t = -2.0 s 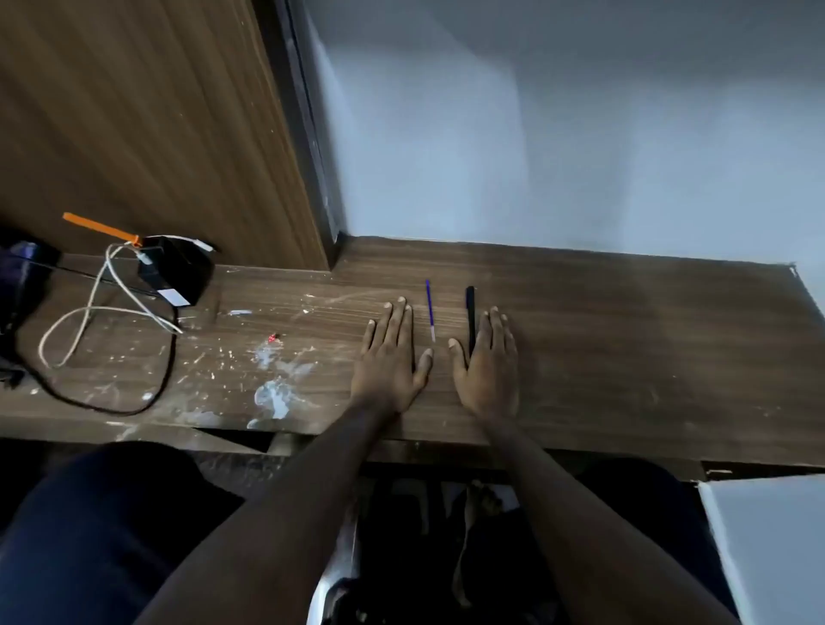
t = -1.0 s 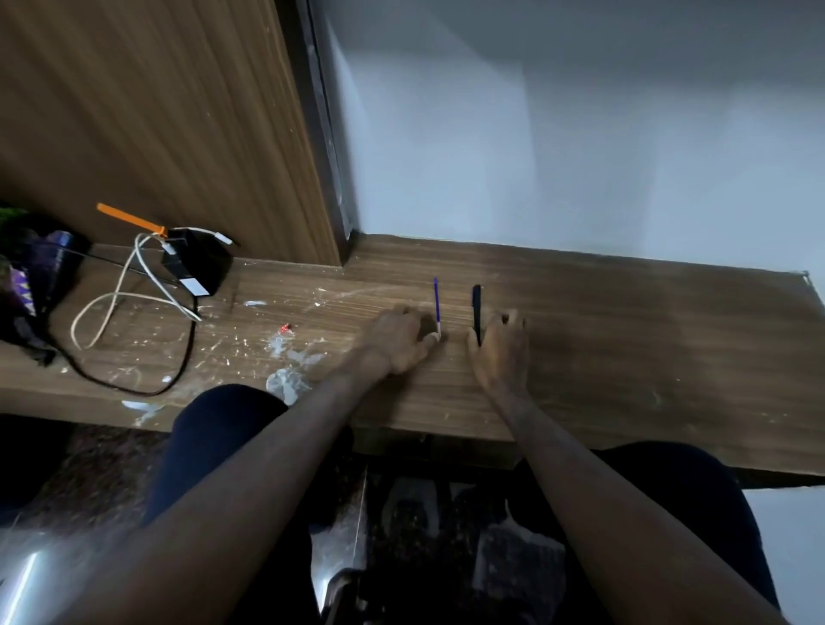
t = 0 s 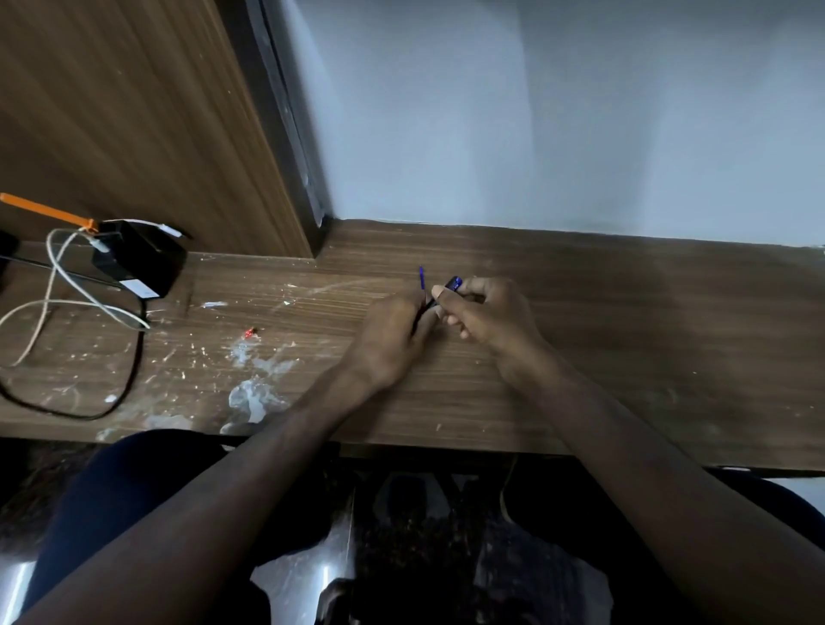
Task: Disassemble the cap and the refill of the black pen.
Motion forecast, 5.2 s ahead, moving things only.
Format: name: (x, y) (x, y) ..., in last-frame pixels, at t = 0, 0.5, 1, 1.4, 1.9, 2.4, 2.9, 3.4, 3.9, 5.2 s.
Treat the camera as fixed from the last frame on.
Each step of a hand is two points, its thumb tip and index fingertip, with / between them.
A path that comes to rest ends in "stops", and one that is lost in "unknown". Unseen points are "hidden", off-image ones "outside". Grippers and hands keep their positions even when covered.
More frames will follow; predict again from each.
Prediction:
black pen barrel: (420, 316) (426, 314) (395, 340) (426, 338) (450, 332) (457, 334) (464, 317) (464, 311) (475, 306) (445, 356)
dark pen cap: (451, 286) (457, 284) (465, 316) (471, 334) stops
blue-tipped pen grip section: hidden hidden (417, 286) (418, 283) (437, 277) (430, 279) (424, 309) (418, 306) (417, 309) hidden
white and black ink refill: hidden hidden hidden hidden hidden hidden hidden hidden (441, 309) (428, 286)
left hand: (438, 309)/(432, 323) (445, 301)/(442, 298) (417, 297)/(424, 308) (428, 295)/(425, 314) (430, 274)/(447, 273) (435, 272)/(431, 279) (436, 283)/(411, 327) (436, 305)/(433, 317) (421, 290)/(419, 323) (414, 308)/(416, 320)
right hand: (436, 286)/(438, 305) (443, 286)/(439, 299) (460, 321)/(473, 318) (464, 290)/(472, 304) (436, 316)/(428, 319) (429, 321)/(455, 318) (451, 327)/(449, 315) (445, 314)/(452, 319) (456, 320)/(459, 304) (441, 336)/(454, 325)

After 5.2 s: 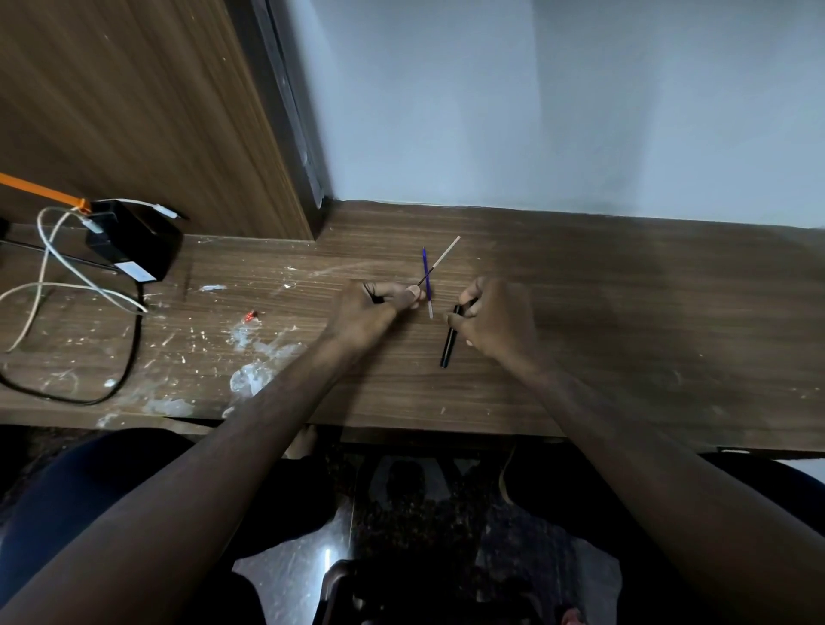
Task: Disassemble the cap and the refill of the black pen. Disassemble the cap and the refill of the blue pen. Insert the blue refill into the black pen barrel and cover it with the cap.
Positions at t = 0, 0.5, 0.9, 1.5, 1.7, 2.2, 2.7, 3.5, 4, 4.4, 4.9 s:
black pen barrel: (450, 339) (451, 344) (451, 344) (451, 344) (451, 344) (451, 344) (451, 344) (441, 318) (403, 296) stops
blue-tipped pen grip section: hidden (416, 323) (405, 340) stops
blue ink refill: (427, 282) (427, 282) (427, 282) (427, 282) (445, 281) (456, 281) (498, 275) (524, 257) (487, 235) (466, 244) (449, 254)
white and black ink refill: (433, 267) (447, 271) (488, 252) (509, 305) (512, 315) (506, 324) stops
left hand: (418, 290)/(420, 302) (433, 298)/(436, 311) (415, 320)/(415, 323) (418, 282)/(411, 279) (432, 291)/(421, 296) (436, 295)/(425, 295) (460, 303)/(455, 327) (448, 306)/(436, 312) (402, 305)/(406, 296) stops
right hand: (445, 319)/(459, 308) (448, 271)/(446, 274) (488, 243)/(488, 254) (502, 296)/(509, 300) (501, 309)/(512, 313) (497, 276)/(512, 293) (467, 282)/(470, 290) (497, 255)/(499, 263) (470, 232)/(470, 243) (464, 239)/(465, 247) (446, 247)/(451, 256)

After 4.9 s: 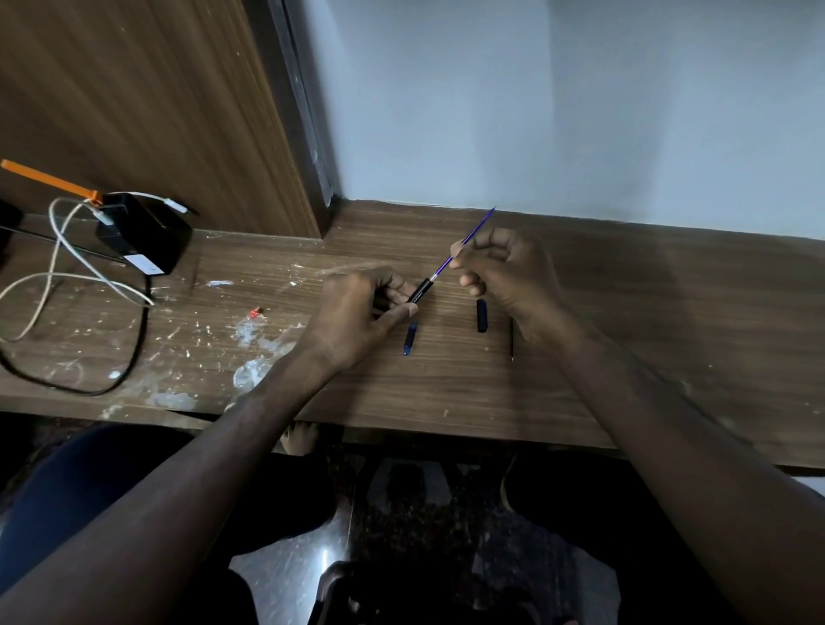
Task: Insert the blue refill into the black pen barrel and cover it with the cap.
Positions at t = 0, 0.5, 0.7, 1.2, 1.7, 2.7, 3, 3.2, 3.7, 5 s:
black pen barrel: (414, 300) (387, 292) (380, 291) (381, 291) (391, 290) (404, 296) (405, 295) (404, 295) (403, 291) (414, 298)
blue-tipped pen grip section: (410, 340) (410, 340) (410, 340) (407, 337) (461, 236) (436, 259) (437, 259) (436, 259) (426, 259) (439, 264)
blue ink refill: (458, 251) (396, 255) (389, 254) (393, 255) (408, 263) hidden hidden hidden hidden hidden
left hand: (410, 310)/(411, 296) (389, 291)/(384, 277) (381, 290)/(377, 274) (383, 291)/(379, 276) (389, 298)/(388, 284) (403, 306)/(405, 291) (403, 304)/(406, 289) (401, 298)/(407, 290) (403, 295)/(413, 285) (416, 300)/(423, 288)
right hand: (454, 248)/(459, 257) (428, 286)/(427, 280) (423, 327)/(409, 314) (418, 338)/(415, 328) (457, 241)/(463, 244) (434, 264)/(442, 262) (433, 266)/(438, 267) (435, 269)/(437, 266) (434, 241)/(439, 249) (442, 242)/(448, 252)

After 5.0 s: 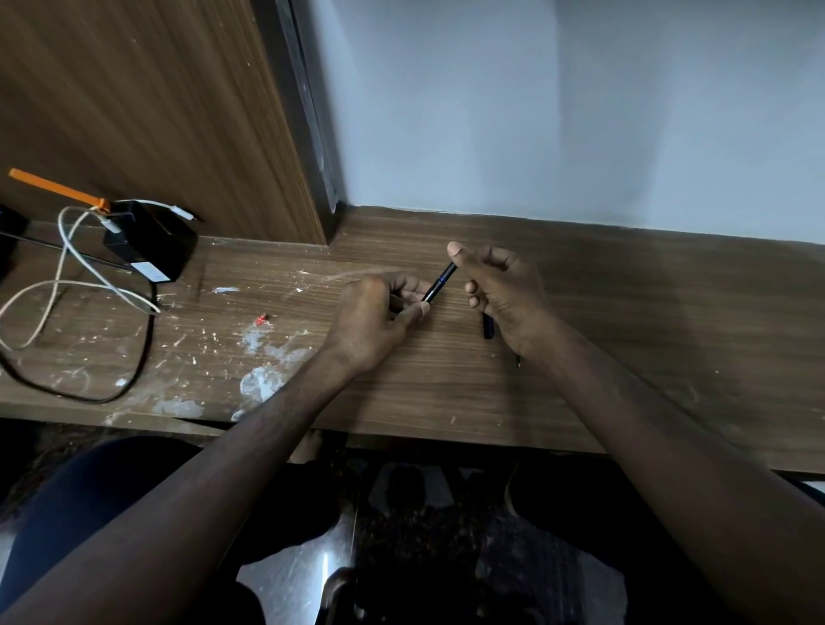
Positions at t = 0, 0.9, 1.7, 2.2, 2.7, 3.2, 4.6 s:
black pen barrel: (421, 305) (423, 305) (435, 316) (433, 333) (434, 333) (435, 326) (445, 335)
dark pen cap: (487, 325) (487, 325) (487, 325) (487, 325) (487, 320) (491, 254) (458, 282)
left hand: (424, 307)/(431, 296) (424, 305)/(429, 294) (437, 319)/(433, 320) (440, 324)/(435, 321) (442, 326)/(435, 319) (440, 324)/(439, 318) (457, 323)/(443, 321)
right hand: (450, 250)/(455, 259) (453, 254)/(444, 254) (456, 262)/(461, 275) (489, 295)/(492, 296) (484, 328)/(485, 308) (490, 255)/(506, 246) (492, 279)/(498, 275)

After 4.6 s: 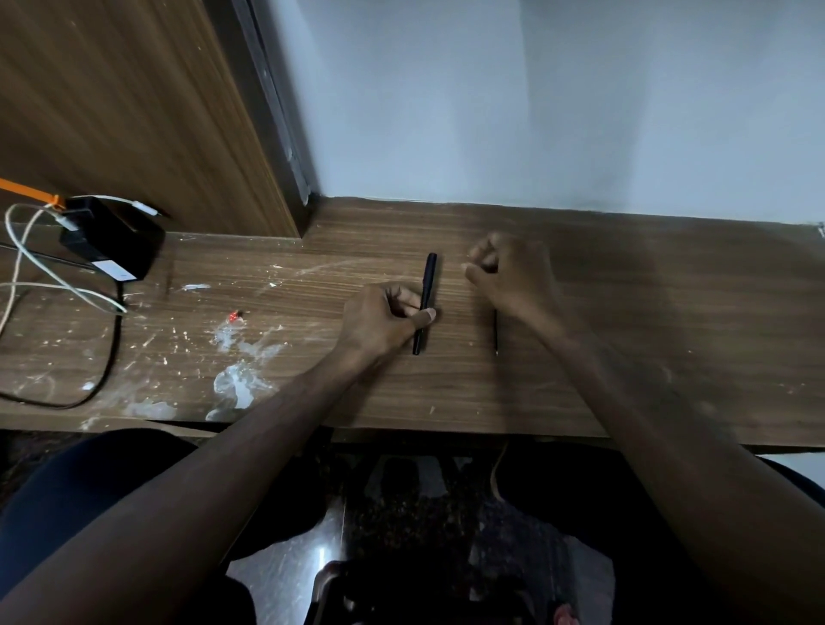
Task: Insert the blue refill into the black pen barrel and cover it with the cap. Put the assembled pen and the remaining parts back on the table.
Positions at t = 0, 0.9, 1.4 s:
black pen barrel: (421, 325) (437, 331) (443, 331)
dark pen cap: (431, 271) (444, 285) (444, 286)
white and black ink refill: (495, 323) (475, 313) (469, 316)
left hand: (433, 313)/(419, 311) (450, 319)/(431, 321) (439, 313)/(434, 327)
right hand: (467, 267)/(472, 263) (474, 317)/(489, 326) (466, 319)/(480, 329)

